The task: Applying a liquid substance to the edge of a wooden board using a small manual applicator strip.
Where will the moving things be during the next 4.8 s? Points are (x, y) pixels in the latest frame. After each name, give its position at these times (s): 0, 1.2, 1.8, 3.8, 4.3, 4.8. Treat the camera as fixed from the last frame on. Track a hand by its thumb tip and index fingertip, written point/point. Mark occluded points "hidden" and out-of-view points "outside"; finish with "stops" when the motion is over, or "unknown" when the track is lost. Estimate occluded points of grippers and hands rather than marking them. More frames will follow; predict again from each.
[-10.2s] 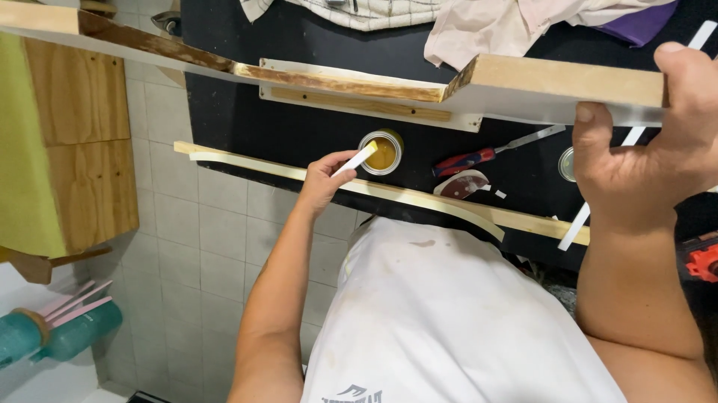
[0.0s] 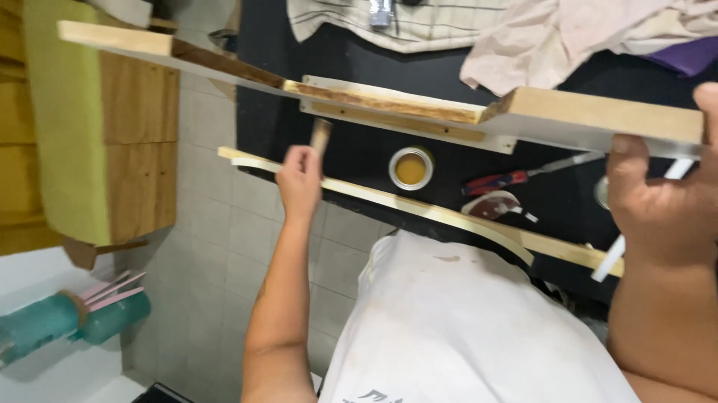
white applicator strip: (320, 139) (382, 184) (338, 216) (287, 97) (285, 96) (306, 114)
left hand: (312, 152)/(316, 159) (371, 192)/(381, 179) (325, 233)/(335, 204) (292, 120)/(284, 98) (290, 120)/(281, 99) (308, 134)/(303, 116)

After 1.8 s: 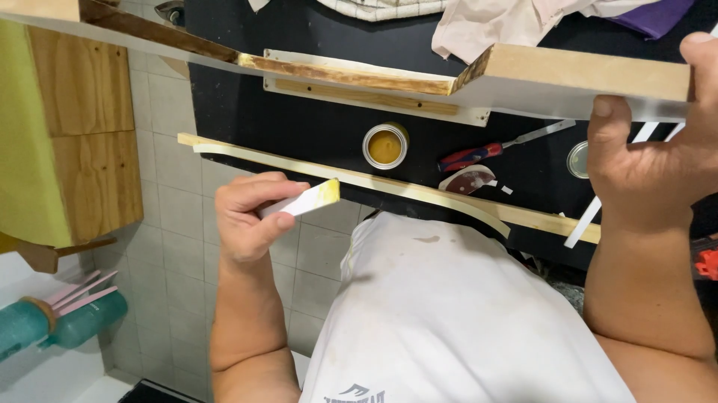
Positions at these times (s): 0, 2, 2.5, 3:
white applicator strip: (307, 200) (247, 72) (245, 71) (270, 91)
left hand: (294, 219)/(304, 187) (255, 98)/(244, 73) (253, 98)/(240, 74) (274, 113)/(266, 93)

